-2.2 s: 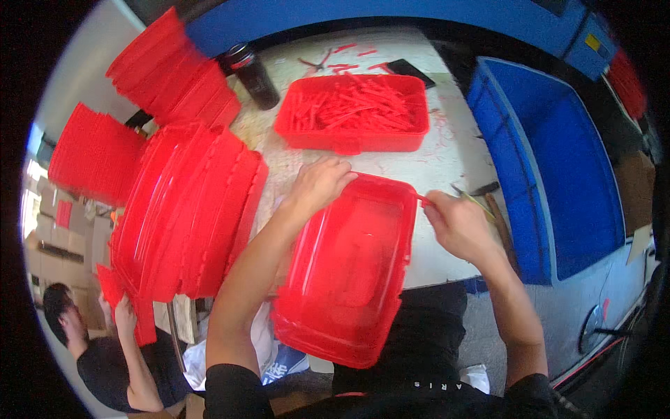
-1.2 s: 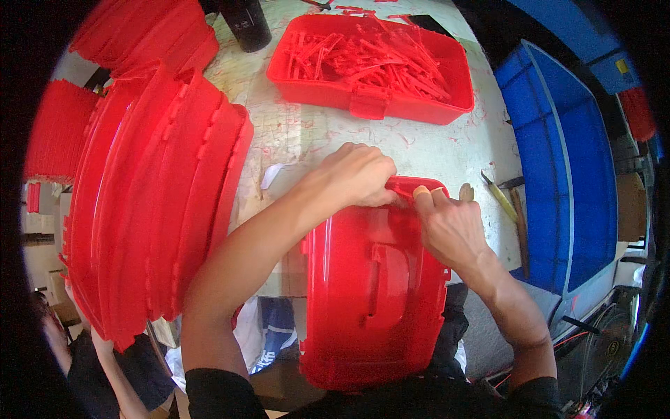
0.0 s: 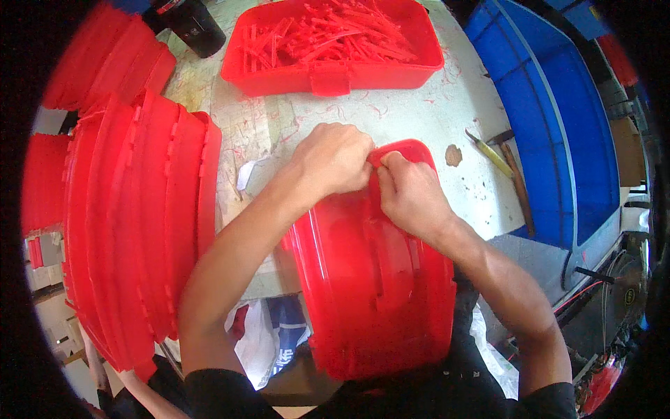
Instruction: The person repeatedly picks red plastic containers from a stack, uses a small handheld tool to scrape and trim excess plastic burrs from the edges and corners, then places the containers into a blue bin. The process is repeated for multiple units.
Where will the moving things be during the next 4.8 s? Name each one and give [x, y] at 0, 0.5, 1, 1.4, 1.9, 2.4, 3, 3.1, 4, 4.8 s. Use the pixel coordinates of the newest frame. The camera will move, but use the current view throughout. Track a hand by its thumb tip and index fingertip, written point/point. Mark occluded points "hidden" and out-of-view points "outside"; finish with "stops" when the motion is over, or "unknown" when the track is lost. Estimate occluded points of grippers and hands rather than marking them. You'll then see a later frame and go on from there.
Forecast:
red plastic container lid: [377, 264] [374, 269] [380, 266] [380, 263] [379, 265] [376, 270] [354, 247] [335, 249] [397, 188] [339, 169]
thin red plastic strip: hidden hidden hidden hidden hidden hidden [447, 154] [448, 186] [406, 258] [400, 259]
left hand: [362, 166]/[355, 160] [360, 162]/[352, 156] [361, 164]/[355, 158] [359, 159]/[354, 153] [366, 163]/[357, 154] [366, 147]/[363, 119] [319, 348]/[281, 325] [263, 343]/[220, 327] [338, 332]/[322, 327] [374, 272]/[378, 269]
right hand: [383, 173]/[388, 181] [386, 162]/[379, 171] [386, 178]/[391, 168] [389, 154]/[379, 166] [387, 173]/[388, 159] [398, 168]/[396, 151] [451, 178]/[456, 168] [450, 204]/[452, 196] [412, 262]/[410, 276] [406, 263]/[399, 280]

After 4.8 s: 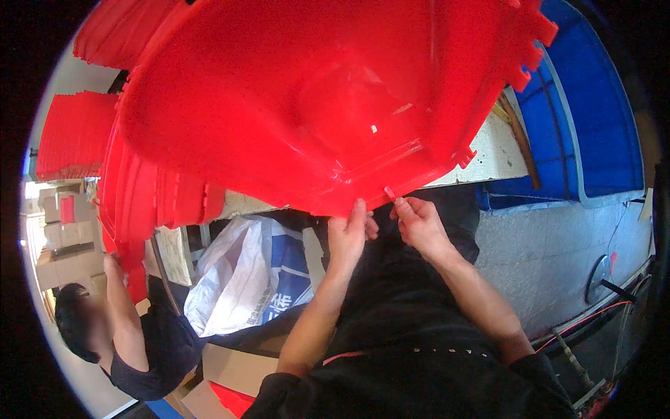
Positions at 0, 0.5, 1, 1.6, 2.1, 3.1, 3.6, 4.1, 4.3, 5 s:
red plastic container lid: [335, 105] [353, 96] [348, 114] [367, 109] [389, 101] [387, 101] [337, 129] [363, 126] [362, 124] [366, 148]
wooden-handled hammer: [520, 138] [520, 138] [477, 165] [410, 203] [398, 197] [399, 203] [504, 99] [495, 99] stops
yellow-handled trimming knife: [482, 98] [482, 98] [482, 98] [482, 98] [482, 98] [482, 98] [482, 98] [459, 86] [497, 109] [447, 137]
thin red plastic strip: [390, 194] [389, 213] [379, 216] [376, 215] [376, 214] [374, 211] hidden hidden hidden hidden
left hand: [363, 201]/[370, 204] [375, 193]/[394, 202] [372, 201]/[384, 206] [370, 198]/[372, 198] [372, 196]/[373, 197] [365, 199]/[372, 200] [357, 231]/[368, 224] [410, 184]/[411, 173] [409, 134]/[429, 118] [378, 93]/[364, 75]
right hand: [395, 197]/[390, 217] [399, 226]/[401, 221] [505, 134]/[510, 119] [431, 235]/[428, 212] [420, 225]/[413, 200] [426, 237]/[422, 218] [513, 126]/[519, 118] [466, 108]/[467, 95] [495, 119]/[495, 108] [448, 150]/[438, 154]

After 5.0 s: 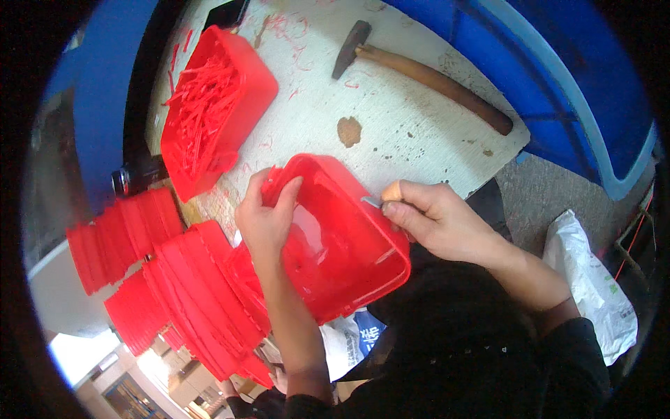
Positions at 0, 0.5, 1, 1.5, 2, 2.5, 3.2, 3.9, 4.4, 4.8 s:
red plastic container lid: [325, 241] [319, 241] [315, 240] [312, 246] [318, 248] [319, 245] [317, 236] [321, 273] [335, 251] [332, 250]
yellow-handled trimming knife: [377, 203] [360, 178] [383, 190] [420, 194] [389, 142] [461, 215] [459, 203] [453, 214] [427, 197] [451, 250]
left hand: [296, 179]/[273, 170] [303, 178]/[280, 179] [304, 172]/[280, 180] [303, 167]/[283, 176] [307, 159]/[291, 163] [304, 159]/[288, 165] [297, 164]/[279, 167] [279, 301]/[258, 289] [316, 193]/[294, 194] [312, 189]/[290, 191]
right hand: [390, 211]/[385, 217] [365, 182]/[367, 190] [383, 193]/[387, 201] [421, 212]/[425, 208] [381, 156]/[397, 154] [450, 238]/[459, 228] [435, 228]/[441, 212] [458, 224]/[451, 233] [425, 201]/[431, 225] [451, 256]/[453, 273]

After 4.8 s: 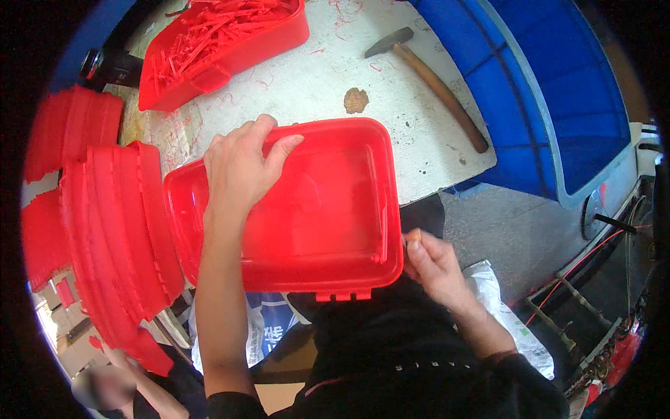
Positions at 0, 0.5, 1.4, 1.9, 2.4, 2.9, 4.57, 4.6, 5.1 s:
red plastic container lid: [288, 209] [294, 207] [299, 204] [299, 200] [292, 196] [259, 142] [278, 166] stops
yellow-handled trimming knife: [405, 241] [416, 175] [413, 166] [428, 239] [416, 223] [447, 162] [436, 128] stops
left hand: [296, 138]/[268, 134] [293, 142]/[265, 131] [291, 133]/[268, 122] [287, 132]/[260, 121] [274, 143]/[251, 133] [157, 200]/[153, 130] [228, 309]/[222, 305] [226, 313]/[220, 309] [215, 345]/[229, 319]
right hand: [409, 243]/[406, 262] [436, 187]/[435, 183] [429, 175]/[436, 178] [437, 252]/[442, 246] [412, 230]/[424, 228] [441, 185]/[455, 160] [274, 319]/[264, 312] [269, 327]/[262, 319] [284, 331]/[246, 298]

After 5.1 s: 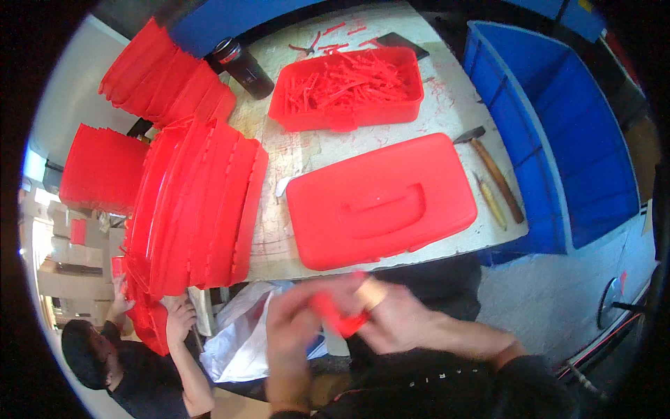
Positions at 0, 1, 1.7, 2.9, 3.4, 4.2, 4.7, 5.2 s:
red plastic container lid: [379, 201] [382, 238] [382, 239] [386, 246] [389, 245] [401, 246] [377, 284] [347, 268]
yellow-handled trimming knife: [490, 201] [490, 201] [490, 201] [490, 201] [490, 201] [514, 223] [490, 233] [428, 255]
red plastic handle: [337, 314] [401, 212] [396, 218] [407, 246] [411, 233] [409, 228] [363, 306] [373, 262]
left hand: [306, 312]/[325, 295] [331, 161]/[318, 165] [346, 163]/[334, 183] [361, 168]/[349, 181] [347, 170]/[338, 179] [417, 176]/[399, 182] [336, 259]/[335, 260] [295, 265]/[307, 248]
right hand: [355, 325]/[338, 288] [402, 209]/[406, 218] [393, 218]/[396, 222] [387, 220]/[385, 210] [418, 188]/[415, 174] [508, 235]/[516, 222] [476, 238]/[475, 230] [437, 261]/[427, 261]

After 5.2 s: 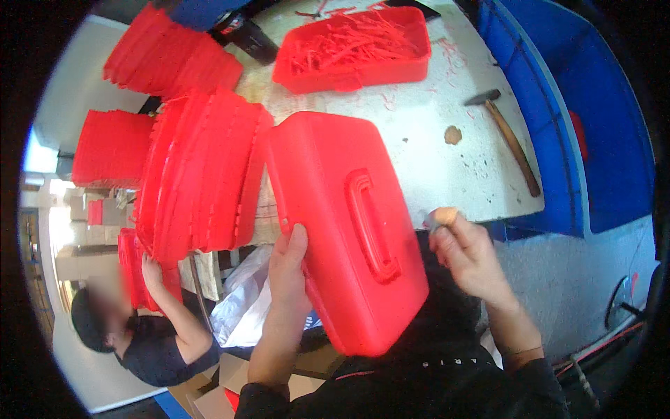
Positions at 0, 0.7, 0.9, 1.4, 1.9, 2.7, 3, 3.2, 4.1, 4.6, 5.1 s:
red plastic container lid: [345, 230] [342, 232] [342, 233] [340, 232] [76, 128] [153, 173] stops
red plastic container lid: [578, 136] [578, 136] [578, 136] [578, 136] [578, 136] [578, 136] [582, 75] [576, 28] [360, 166] [369, 162] [369, 162]
yellow-handled trimming knife: [431, 221] [400, 234] [403, 242] [407, 239] [477, 126] stops
red plastic handle: [372, 225] [383, 244] [383, 245] [382, 247] hidden hidden hidden hidden hidden hidden hidden
small bunch of red plastic strips: hidden hidden hidden hidden hidden hidden hidden hidden hidden [393, 19] [385, 184]
left hand: [289, 225]/[304, 208] [304, 263]/[316, 236] [304, 262]/[317, 237] [302, 267]/[307, 235] [75, 148]/[73, 131] [313, 289]/[320, 278] [430, 246]/[435, 237] [431, 221]/[438, 206] [319, 243]/[332, 219] [292, 236]/[292, 227] [350, 169]/[356, 173]
right hand: [440, 228]/[430, 227] [411, 241]/[411, 238] [414, 249]/[414, 246] [402, 259]/[415, 237] [461, 204]/[463, 180] [546, 164]/[540, 141] [553, 135]/[550, 106] [597, 58]/[603, 34] [408, 68]/[403, 62] [393, 11]/[388, 15] [413, 213]/[411, 167]

